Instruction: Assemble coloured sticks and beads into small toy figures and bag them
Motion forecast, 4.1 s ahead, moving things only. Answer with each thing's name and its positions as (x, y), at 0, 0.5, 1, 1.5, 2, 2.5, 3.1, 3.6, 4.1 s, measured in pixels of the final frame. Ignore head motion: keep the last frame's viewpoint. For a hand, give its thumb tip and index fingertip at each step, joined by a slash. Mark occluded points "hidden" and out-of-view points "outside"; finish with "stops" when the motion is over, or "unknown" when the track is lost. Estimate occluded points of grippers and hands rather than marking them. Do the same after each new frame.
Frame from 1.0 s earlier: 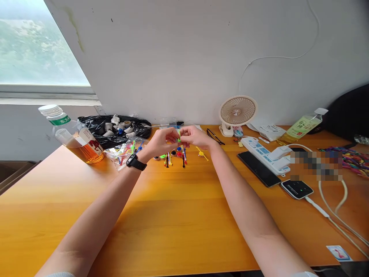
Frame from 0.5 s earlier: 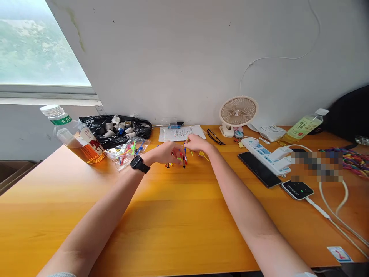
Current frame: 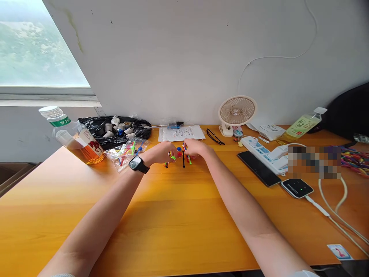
clear plastic bag: (135, 148) (135, 148) (135, 148) (135, 148) (135, 148) (136, 150) (144, 136) (196, 124) (200, 136)
yellow stick: (202, 153) (203, 152) (180, 132) (188, 146) (194, 157) (185, 157) stops
yellow bead: (201, 152) (202, 151) (178, 137) (178, 149) (178, 158) stops
left hand: (175, 162)/(177, 160) (180, 153)/(181, 147) (183, 142)/(182, 138) (181, 155)/(180, 152) (179, 162)/(180, 158) (145, 148)/(139, 136) (146, 133)/(149, 123) (184, 124)/(181, 125) (197, 138)/(192, 137)
right hand: (184, 156)/(183, 150) (202, 156)/(203, 151) (179, 137)/(180, 135) (183, 143)/(184, 144) (184, 158)/(186, 150) (182, 149)/(184, 143) (176, 135)/(177, 131) (198, 115)/(203, 118) (205, 154)/(204, 151)

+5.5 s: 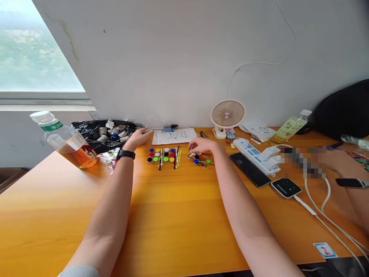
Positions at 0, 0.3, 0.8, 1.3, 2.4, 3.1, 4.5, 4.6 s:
clear plastic bag: (151, 129) (153, 129) (157, 129) (162, 134) hidden (158, 135) stops
white stick: hidden (194, 153) (198, 142) (198, 143) (195, 132) (187, 140) (190, 151) (190, 151)
white bead: hidden (196, 154) hidden hidden (195, 133) (185, 137) (184, 152) (184, 152)
right hand: (191, 154)/(190, 152) (194, 158)/(195, 154) (199, 149)/(197, 146) (199, 143)/(197, 142) (194, 133)/(194, 132) (182, 137)/(184, 138) (207, 152)/(205, 150) (208, 154)/(205, 151)

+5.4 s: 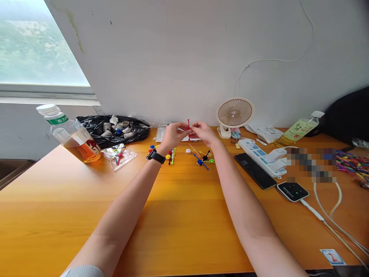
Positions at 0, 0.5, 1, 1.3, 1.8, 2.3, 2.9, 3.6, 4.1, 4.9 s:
red stick: (189, 129) (184, 137) (186, 137) (193, 137) hidden hidden hidden (192, 150) stops
red bead: (189, 130) (183, 135) (181, 141) (180, 145) (179, 150) hidden hidden (179, 148) stops
yellow stick: hidden hidden hidden hidden hidden hidden hidden hidden (210, 153) (218, 144)
left hand: (193, 131)/(190, 130) (185, 139)/(184, 136) (184, 145)/(182, 142) (185, 149)/(182, 146) (180, 151)/(180, 147) (183, 150)/(185, 146) (184, 150)/(185, 149) (182, 142)/(184, 141) (180, 140)/(182, 139) (182, 138)/(184, 138)
right hand: (187, 127)/(190, 128) (182, 136)/(184, 135) (182, 142)/(183, 142) (191, 141)/(190, 142) (190, 154)/(189, 147) (194, 153)/(193, 147) (194, 155)/(191, 151) (196, 148)/(195, 145) (206, 153)/(206, 151) (214, 144)/(216, 142)

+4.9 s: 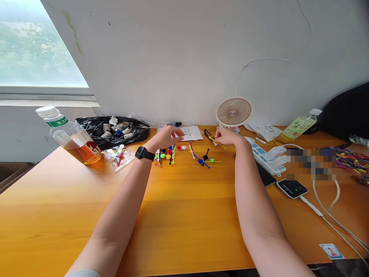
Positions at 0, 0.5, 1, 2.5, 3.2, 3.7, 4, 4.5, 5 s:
yellow stick: (219, 143) (184, 126) (190, 129) (191, 142) (189, 152) stops
yellow bead: (216, 142) (182, 126) (188, 129) hidden (178, 151) stops
blue stick: (202, 162) (202, 162) (202, 162) (202, 162) (203, 162) (192, 139) (193, 140) (195, 151) (195, 151)
blue bead: (201, 162) (201, 162) (201, 162) (201, 162) (201, 161) (192, 138) (188, 133) (184, 153) (185, 152)
black bead: (205, 157) (205, 157) (205, 157) (205, 157) (205, 157) (205, 157) (205, 157) (205, 157) (206, 149)
left hand: (183, 138)/(184, 137) (190, 130)/(190, 127) (190, 131)/(190, 128) (185, 150)/(182, 147) (180, 154)/(181, 150) (194, 143)/(192, 137) (189, 145)/(188, 142) (185, 157)/(186, 153) (189, 144)/(187, 142)
right hand: (215, 144)/(216, 141) (183, 123)/(188, 125) (187, 127)/(188, 127) (187, 144)/(191, 145) (201, 166)/(203, 159) (193, 140)/(192, 139) (187, 139)/(190, 141) (199, 151)/(201, 149) (203, 151)/(204, 150)

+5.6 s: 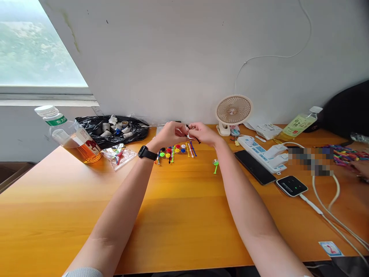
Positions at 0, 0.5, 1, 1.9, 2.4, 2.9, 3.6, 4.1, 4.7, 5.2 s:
black stick: (193, 134) (192, 149) (193, 149) (193, 149) (193, 149) hidden hidden hidden hidden hidden
black bead: (189, 130) (178, 157) stops
green stick: (216, 167) (216, 167) (213, 165) (188, 127) (189, 135) (189, 150) (196, 154) (188, 155) stops
green bead: (216, 163) (216, 163) (213, 161) (188, 127) (187, 131) hidden hidden (184, 157) stops
left hand: (190, 142)/(186, 138) (178, 163)/(180, 159) (177, 157)/(179, 151) (192, 131)/(189, 128) (193, 139)/(189, 136) (185, 159)/(187, 157) (189, 161)/(188, 157) (183, 146)/(183, 145) (128, 148)/(127, 141) (125, 153)/(125, 147)
right hand: (187, 134)/(189, 135) (201, 153)/(205, 148) (210, 163)/(210, 155) (188, 125)/(191, 125) (188, 135)/(187, 133) (190, 150)/(193, 144) (195, 155)/(191, 147) (188, 152)/(186, 147) (200, 133)/(194, 130) (194, 135)/(190, 135)

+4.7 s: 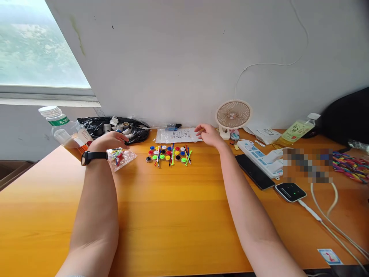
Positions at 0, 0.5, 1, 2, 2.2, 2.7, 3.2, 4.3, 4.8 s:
clear plastic bag: (122, 158) (123, 160) (177, 133) (202, 142) (204, 139) (210, 139) (156, 120) (159, 126) (159, 126)
black stick with bead: hidden hidden hidden hidden hidden (217, 159) (216, 158) (203, 133) (200, 140)
left hand: (129, 149)/(128, 142) (126, 154)/(126, 148) (174, 123)/(169, 119) (198, 140)/(198, 136) (198, 138)/(199, 134) (205, 141)/(205, 138) (164, 127)/(159, 121) (197, 137)/(198, 132) (199, 143)/(200, 140)
right hand: (201, 136)/(195, 133) (195, 138)/(191, 138) (181, 135)/(178, 129) (208, 133)/(207, 144) (210, 132)/(208, 145) (211, 132)/(206, 149) (212, 153)/(212, 151) (200, 132)/(202, 132) (196, 141)/(197, 138)

